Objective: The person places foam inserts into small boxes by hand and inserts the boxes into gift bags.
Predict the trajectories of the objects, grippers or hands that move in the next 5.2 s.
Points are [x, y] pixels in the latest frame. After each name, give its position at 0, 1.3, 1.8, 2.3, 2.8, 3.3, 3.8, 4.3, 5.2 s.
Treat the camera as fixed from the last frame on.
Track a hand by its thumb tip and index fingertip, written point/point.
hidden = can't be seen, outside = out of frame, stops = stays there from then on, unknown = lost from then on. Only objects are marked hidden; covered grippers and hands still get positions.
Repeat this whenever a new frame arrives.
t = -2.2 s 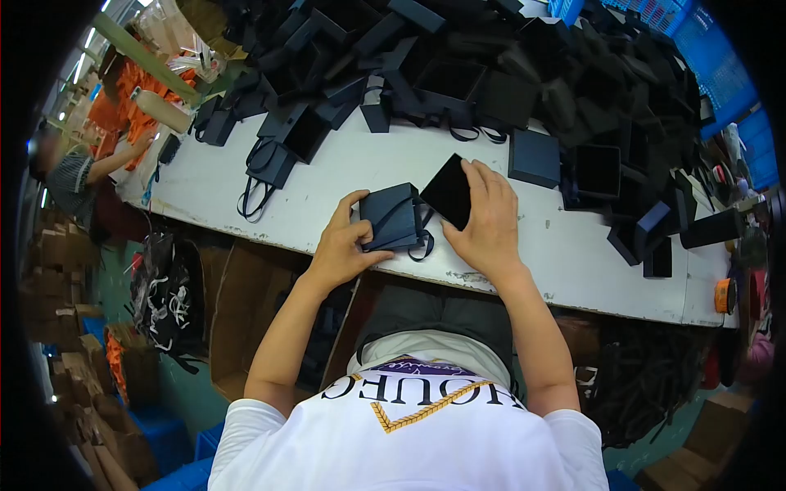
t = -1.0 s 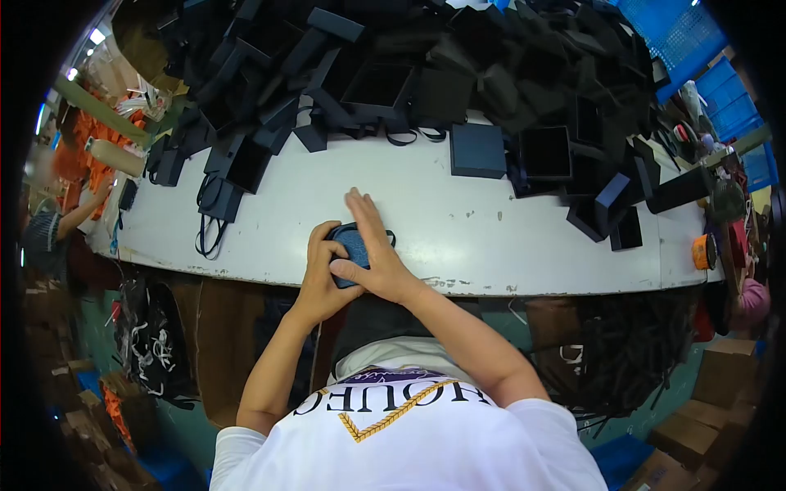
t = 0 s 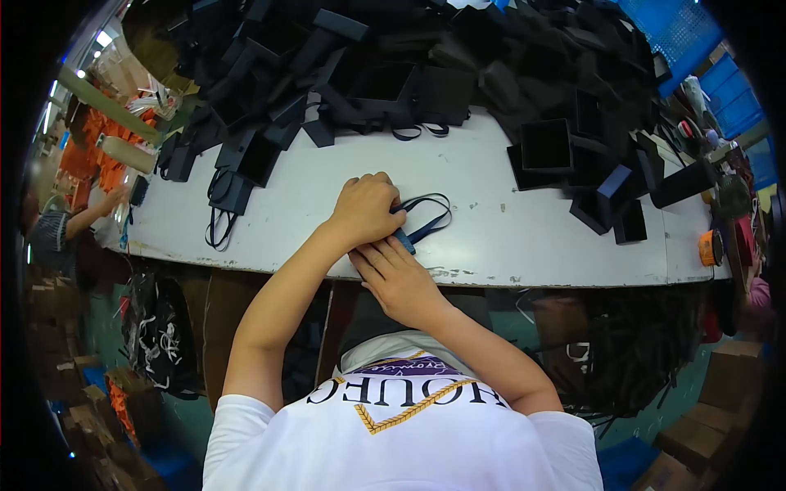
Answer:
navy gift bag with ribbon handles: [393, 233] [371, 245] [375, 267] [257, 295] hidden hidden hidden hidden hidden
small box with black foam insert: [547, 145] [410, 202] [419, 257] hidden hidden hidden hidden hidden hidden
small box with black foam insert: [258, 160] [258, 160] [258, 160] [258, 160] [252, 157] [326, 229] [412, 209] [416, 205] [416, 205]
black square foam insert: [259, 160] [259, 160] [259, 160] [259, 160] [255, 156] [326, 229] [413, 207] stops
small box with black foam insert: [382, 83] [382, 83] [382, 83] [382, 83] [449, 166] [485, 178] stops
navy gift bag with ribbon handles: [230, 191] [230, 191] [230, 191] [230, 191] [230, 191] [230, 191] [227, 189] [273, 196] [319, 193]
navy gift bag with ribbon handles: [233, 152] [233, 152] [233, 152] [233, 152] [233, 152] [233, 152] [233, 152] [231, 203] [233, 213]
left hand: [401, 215]/[392, 203] [365, 283]/[346, 259] [375, 300]/[357, 268] [283, 314]/[243, 301] [246, 182]/[223, 169] [303, 210]/[308, 202] [234, 204]/[203, 193] [289, 235]/[264, 205] [337, 223]/[329, 154]
right hand: [367, 285]/[356, 252] [417, 233]/[416, 165] [418, 295]/[395, 226] [385, 138]/[380, 106] [458, 201]/[459, 194] [400, 241]/[394, 212] [428, 189]/[427, 173] [361, 283]/[350, 264] [411, 270]/[408, 252]

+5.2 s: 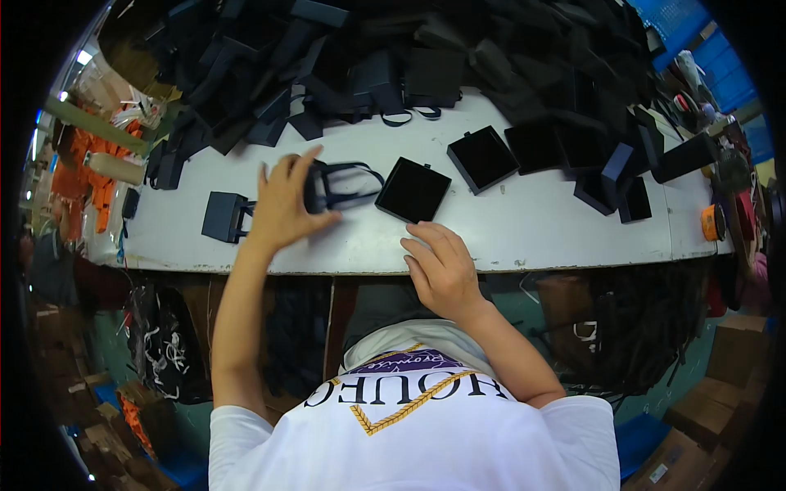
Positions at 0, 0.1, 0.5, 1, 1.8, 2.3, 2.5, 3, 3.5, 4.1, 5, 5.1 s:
small box with black foam insert: [413, 191] [413, 191] [422, 191] [374, 250] [390, 243] [428, 223] stops
black square foam insert: [413, 191] [413, 191] [422, 191] [374, 250] [388, 252] [454, 215] [444, 219] [418, 215] [324, 126] [369, 171] [371, 198] [363, 195]
navy gift bag with ribbon handles: [309, 188] [336, 214] [331, 218] [317, 225] stops
left hand: [331, 217]/[317, 147] [359, 245]/[353, 181] [359, 238]/[343, 185] [300, 253]/[354, 194] [355, 234]/[386, 197] [391, 198]/[370, 168] [415, 204]/[388, 171] [378, 185]/[399, 171] [232, 118]/[285, 83] [305, 143]/[344, 125] [330, 177]/[358, 160] [327, 178]/[347, 161]
right hand: [412, 261]/[407, 243] [410, 273]/[404, 256] [437, 237]/[433, 221] [400, 312]/[395, 302] [395, 268]/[404, 250] [482, 205]/[494, 195] [479, 208]/[491, 197] [536, 171]/[552, 152] [497, 250]/[501, 226] [573, 235]/[570, 194] [439, 169]/[455, 127] [641, 145]/[692, 97]

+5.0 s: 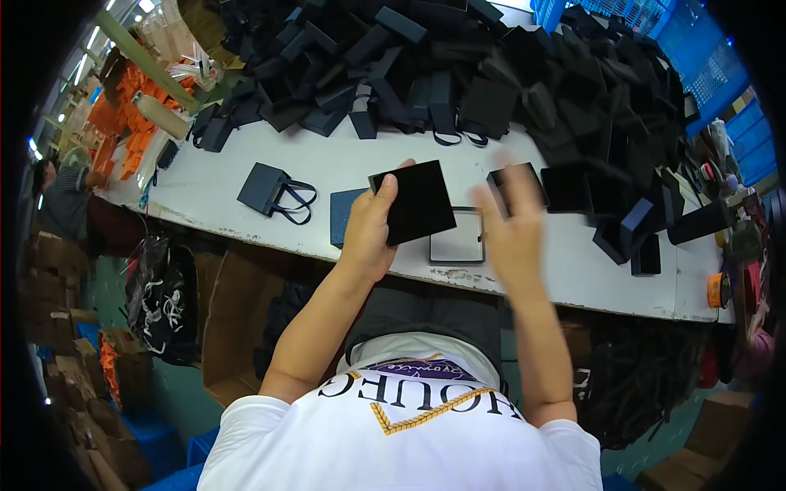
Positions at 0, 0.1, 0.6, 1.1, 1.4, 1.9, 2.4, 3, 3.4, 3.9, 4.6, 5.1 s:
small box with black foam insert: [457, 237] [457, 237] [457, 237] [457, 237] [457, 237] [457, 237] [459, 237] [457, 235] [471, 245] [470, 244] [416, 197] [420, 250]
black square foam insert: [415, 203] [407, 199] [363, 168] [396, 202] [466, 220] [472, 234] [459, 234] [458, 233] [471, 243] [470, 242] [415, 195] [417, 248]
navy gift bag with ribbon handles: [351, 218] [351, 218] [351, 218] [351, 218] [351, 218] [351, 218] [351, 218] [361, 218] [354, 212] [365, 219] [366, 223] [376, 260]
left hand: [390, 172]/[413, 164] [385, 172]/[402, 164] [333, 144]/[356, 136] [366, 168]/[401, 160] [446, 247]/[400, 175] [442, 270]/[435, 183] [444, 271]/[445, 214] [393, 251]/[391, 181] [399, 219]/[394, 190] [403, 184]/[393, 186] [367, 257]/[336, 248] [371, 292]/[357, 259]
right hand: [488, 185]/[506, 154] [652, 183]/[697, 151] [484, 320]/[463, 275] [464, 220]/[469, 197] [488, 222]/[497, 207] [493, 236]/[500, 222] [483, 228]/[490, 218] [478, 256]/[468, 195] [482, 277]/[490, 211] [478, 277]/[493, 211] [419, 228]/[435, 170] [432, 282]/[412, 217]

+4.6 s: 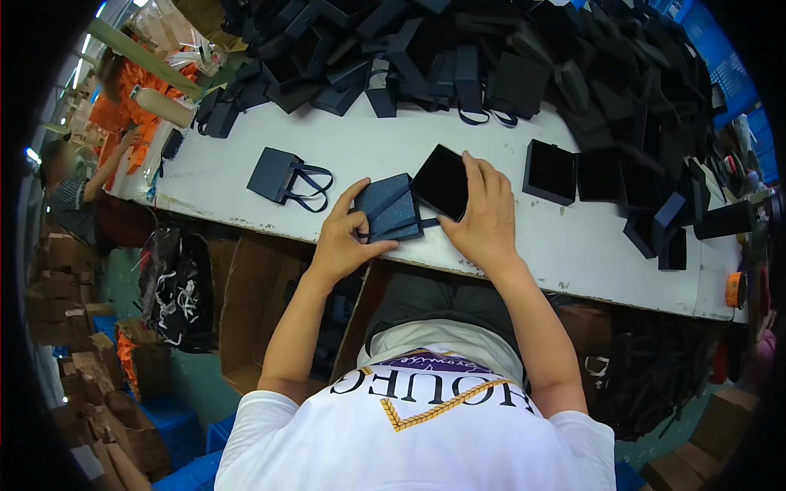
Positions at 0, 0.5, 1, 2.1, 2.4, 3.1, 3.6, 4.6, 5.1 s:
small box with black foam insert: [443, 183] [431, 241] hidden hidden hidden hidden hidden hidden hidden
black square foam insert: [443, 182] [446, 240] hidden hidden hidden hidden hidden hidden hidden
small box with black foam insert: [550, 172] [550, 172] [550, 172] [512, 222] [514, 215] [460, 169] [428, 173] hidden hidden
navy gift bag with ribbon handles: [388, 209] [393, 250] [371, 257] hidden hidden hidden hidden hidden hidden
navy gift bag with ribbon handles: [274, 176] [274, 176] [274, 176] [378, 197] [382, 202] [386, 199] [390, 200] [286, 284] hidden
small box with black foam insert: hidden hidden hidden hidden hidden hidden hidden [447, 65] [488, 180]
left hand: [390, 248]/[356, 240] [395, 286]/[380, 252] [377, 287]/[349, 255] [327, 164]/[336, 151] [399, 161]/[387, 146] [378, 244]/[359, 228] [383, 238]/[360, 234] [300, 286]/[269, 260] [363, 126]/[351, 103]
right hand: [447, 216]/[466, 154] [461, 276]/[440, 206] [379, 294]/[380, 207] [539, 212]/[539, 203] [540, 207]/[541, 197] [488, 166]/[487, 155] [453, 167]/[457, 161] [429, 82]/[438, 67] [507, 216]/[492, 203]

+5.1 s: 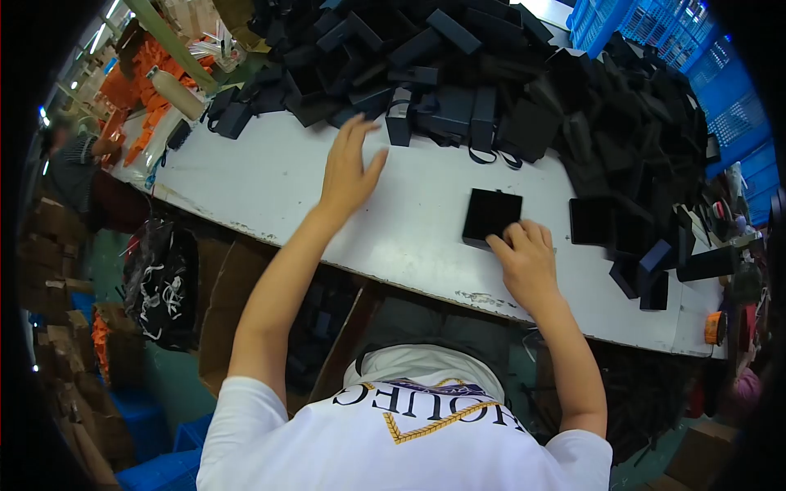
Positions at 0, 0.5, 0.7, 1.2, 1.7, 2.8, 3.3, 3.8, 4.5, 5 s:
small box with black foam insert: [493, 218] [518, 258] [520, 263] [514, 260] [505, 266] [506, 275] [513, 218] [480, 235] hidden hidden
navy gift bag with ribbon handles: [399, 119] [398, 131] [372, 146] [375, 144] [415, 166] [470, 157] [443, 245] [433, 244] [421, 251] hidden
navy gift bag with ribbon handles: [483, 119] [483, 119] [483, 119] [483, 119] [483, 119] [483, 119] [483, 119] [483, 119] [483, 119] [496, 130]
left hand: [382, 153]/[374, 128] [356, 107]/[366, 119] [325, 141]/[336, 141] [354, 146]/[357, 137] [390, 186]/[410, 175] [472, 193]/[448, 169] [430, 281]/[420, 258] [419, 275]/[412, 255] [418, 287]/[404, 251] [310, 286]/[285, 261]
right hand: [506, 254]/[495, 240] [531, 296]/[522, 280] [528, 296]/[528, 282] [531, 262]/[534, 243] [525, 267]/[532, 252] [530, 275]/[531, 264] [532, 231]/[543, 214] [506, 239]/[514, 217] [443, 249]/[447, 230] [502, 135]/[519, 129]

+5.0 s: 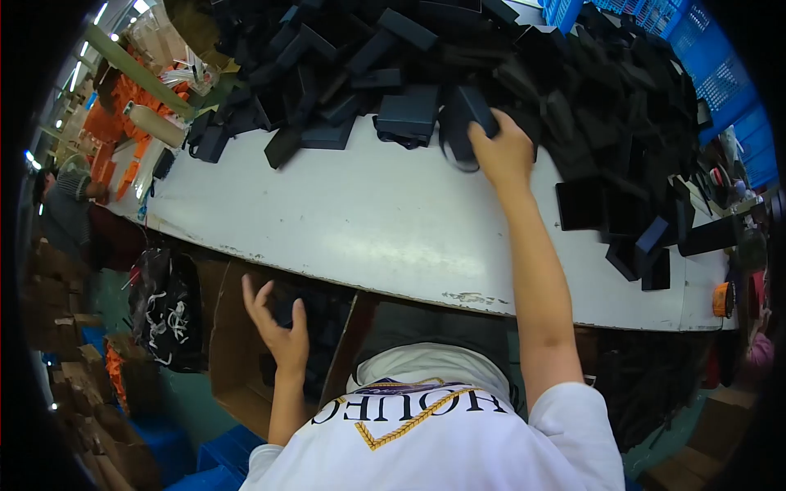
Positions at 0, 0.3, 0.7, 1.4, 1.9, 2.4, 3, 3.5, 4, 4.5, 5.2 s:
navy gift bag with ribbon handles: [468, 122] [487, 240] [513, 261] [455, 267] [431, 256] [408, 235] [379, 263] [374, 263] [371, 260] [372, 267] [297, 277]
small box with black foam insert: hidden hidden hidden hidden [567, 222] [533, 270] [484, 294] [401, 209] [399, 225] [413, 240] hidden
small box with black foam insert: [580, 205] [580, 205] [580, 205] [580, 205] [500, 211] [469, 217] [469, 217] [469, 217] [469, 217] [469, 217] [506, 170]
small box with black foam insert: [624, 210] [624, 210] [624, 210] [624, 210] [536, 211] [516, 234] [516, 234] [516, 234] [516, 234] [516, 234] hidden
dark gray foam pads: hidden hidden hidden hidden [552, 172] [548, 206] [548, 206] [548, 206] [548, 206] [548, 206] [588, 181]
left hand: [296, 303]/[269, 282] [425, 245]/[427, 239] [462, 252]/[462, 220] [471, 285]/[443, 252] [444, 289]/[437, 263] [414, 259]/[401, 252] [382, 291]/[368, 280] [380, 289]/[362, 285] [375, 286]/[360, 277] [379, 292]/[368, 271] [312, 296]/[291, 283]
right hand: [472, 127]/[491, 118] [513, 271]/[518, 241] [510, 301]/[521, 265] [442, 318]/[435, 322] [557, 265]/[559, 259] [514, 316]/[517, 305] [506, 273]/[511, 272] [426, 200]/[435, 184] [426, 216]/[427, 196] [413, 238]/[425, 226] [520, 212]/[509, 189]

